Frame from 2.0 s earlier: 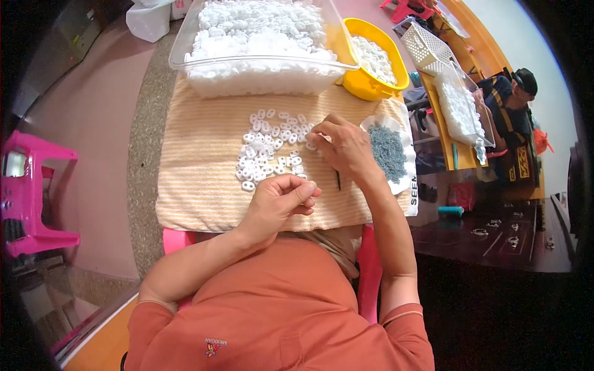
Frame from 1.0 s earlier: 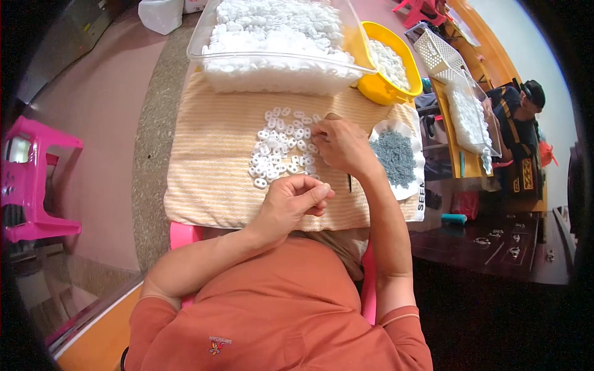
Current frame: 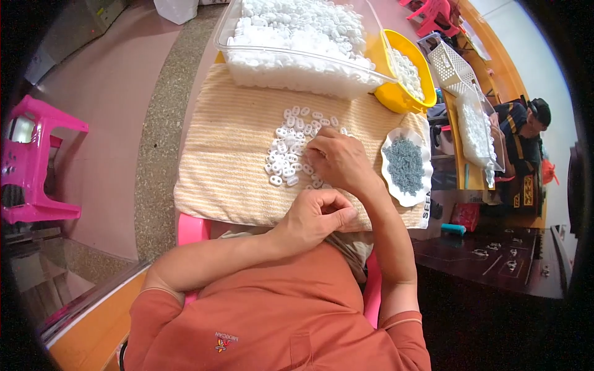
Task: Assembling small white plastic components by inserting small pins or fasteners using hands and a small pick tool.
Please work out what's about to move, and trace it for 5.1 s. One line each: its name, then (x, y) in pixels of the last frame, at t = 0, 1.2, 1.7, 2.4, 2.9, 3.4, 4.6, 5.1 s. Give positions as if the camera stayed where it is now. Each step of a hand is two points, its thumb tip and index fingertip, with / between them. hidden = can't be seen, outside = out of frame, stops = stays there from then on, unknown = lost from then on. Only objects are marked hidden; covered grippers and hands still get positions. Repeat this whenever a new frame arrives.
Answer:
small white plastic insert: hidden (346, 191) (346, 196) (346, 202) (346, 204) (347, 201) (343, 196) (343, 197)
small grey metal spring: hidden hidden hidden hidden hidden (398, 172) (344, 194) (345, 194)
left hand: (353, 211)/(351, 215) (341, 194)/(344, 196) (342, 200)/(340, 195) (342, 204)/(346, 196) (342, 204)/(345, 197) (340, 203)/(345, 196) (341, 198)/(342, 194) (338, 196)/(341, 191)
right hand: (313, 155)/(315, 151) (349, 197)/(345, 190) (350, 200)/(345, 195) (397, 176)/(401, 172) (397, 174)/(401, 175) (399, 173)/(401, 172) (349, 200)/(346, 197) (351, 196)/(346, 196)

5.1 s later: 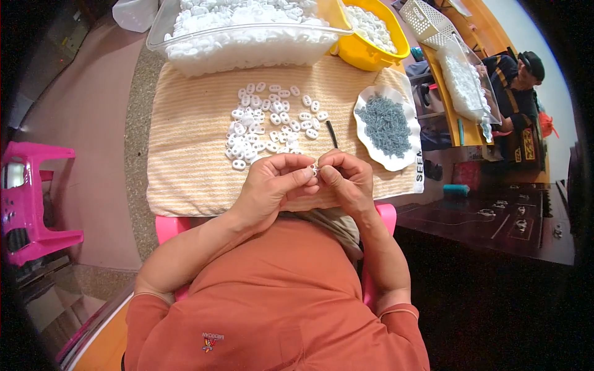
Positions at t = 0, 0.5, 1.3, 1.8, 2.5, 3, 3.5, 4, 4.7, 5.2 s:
small white plastic insert: (314, 171) (312, 170) (311, 171) (311, 172) (304, 161) stops
white oval two-hole plastic shell: (312, 134) (312, 134) (312, 134) (312, 134) (312, 134) (309, 137) (312, 142) (313, 143) (316, 158) (311, 163)
left hand: (308, 171)/(311, 164) (307, 171)/(311, 164) (308, 171)/(312, 165) (308, 173)/(311, 167) (300, 163)/(304, 157) stops
right hand: (323, 169)/(319, 169) (322, 168)/(319, 169) (318, 170)/(315, 173) (318, 169)/(315, 173) (327, 148)/(324, 140) (318, 140)/(318, 136) (315, 145)/(315, 136) (317, 149)/(319, 138) (319, 161)/(317, 152) (315, 165)/(308, 157)

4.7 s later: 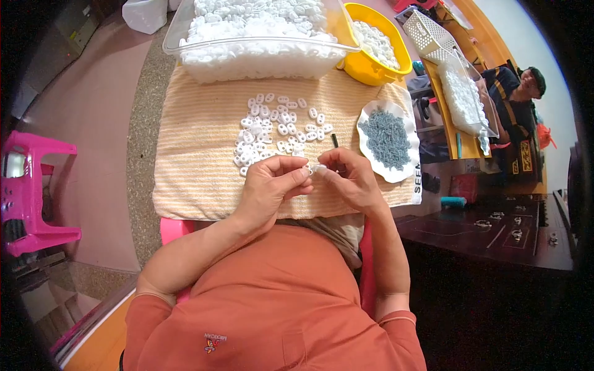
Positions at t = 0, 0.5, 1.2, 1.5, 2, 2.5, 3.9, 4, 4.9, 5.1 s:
left hand: (303, 170)/(306, 164) (304, 169)/(308, 164) (305, 171)/(307, 165) (304, 171)/(307, 165) (305, 172)/(307, 166) (306, 173)/(308, 167) (309, 176)/(312, 171) stops

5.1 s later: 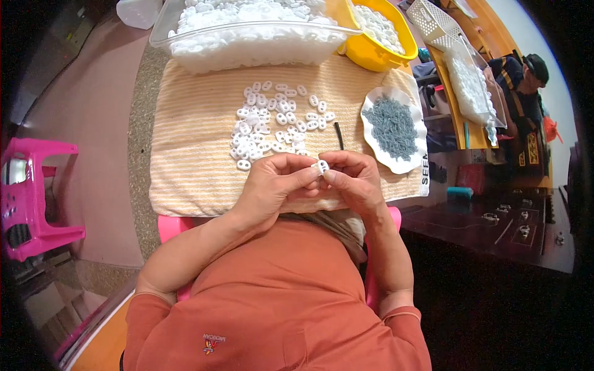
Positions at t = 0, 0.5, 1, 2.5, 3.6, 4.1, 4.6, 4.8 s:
left hand: (312, 169)/(316, 164) (316, 169)/(317, 165) (315, 175)/(313, 177) (313, 167)/(314, 173) (311, 167)/(314, 171) (315, 168)/(313, 175) (315, 167)/(314, 175) (309, 161)/(310, 165)
right hand: (328, 174)/(320, 156) (330, 177)/(320, 161) (327, 186)/(320, 166) (421, 106)/(425, 92) (327, 139)/(325, 125) (309, 139)/(301, 127) (296, 131)/(300, 127) (304, 137)/(306, 133)

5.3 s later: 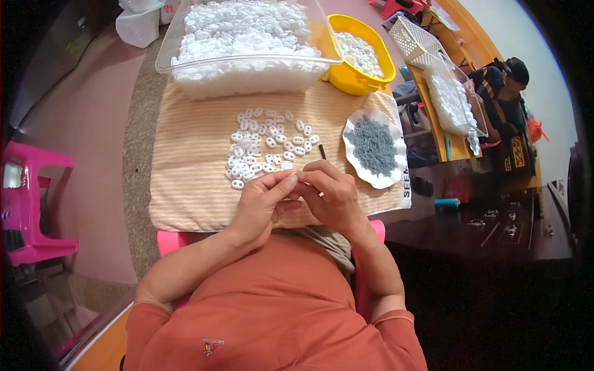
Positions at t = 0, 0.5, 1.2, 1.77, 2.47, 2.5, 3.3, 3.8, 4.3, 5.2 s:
small white plastic insert: (298, 174) (298, 179) (303, 187) hidden hidden hidden (313, 193) (309, 193) (304, 192) hidden
small grey metal spring: hidden hidden hidden hidden (370, 156) (370, 156) (315, 188) (308, 190) (305, 190) hidden
left hand: (292, 177)/(301, 174) (292, 177)/(298, 174) (299, 188)/(302, 182) (301, 191)/(303, 187) (301, 192)/(303, 187) (301, 192)/(303, 187) (307, 193)/(308, 191) (302, 194)/(301, 191) (304, 195)/(300, 192) (299, 189)/(296, 188)
right hand: (300, 184)/(302, 177) (313, 191)/(314, 182) (369, 168)/(374, 161) (368, 163)/(368, 162) (372, 159)/(375, 158) (372, 159)/(375, 158) (323, 185)/(319, 189) (315, 192)/(312, 193) (312, 191)/(309, 196) (333, 177)/(332, 177)

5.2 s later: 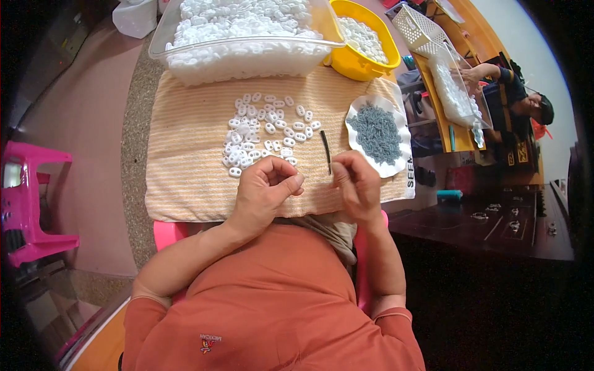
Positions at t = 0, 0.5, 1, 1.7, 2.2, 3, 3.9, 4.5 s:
right hand: (335, 165)/(335, 165) (343, 156)/(344, 151) (315, 177)/(310, 171) (314, 179)/(309, 175) (314, 177)/(310, 176) (312, 178)/(309, 181) stops

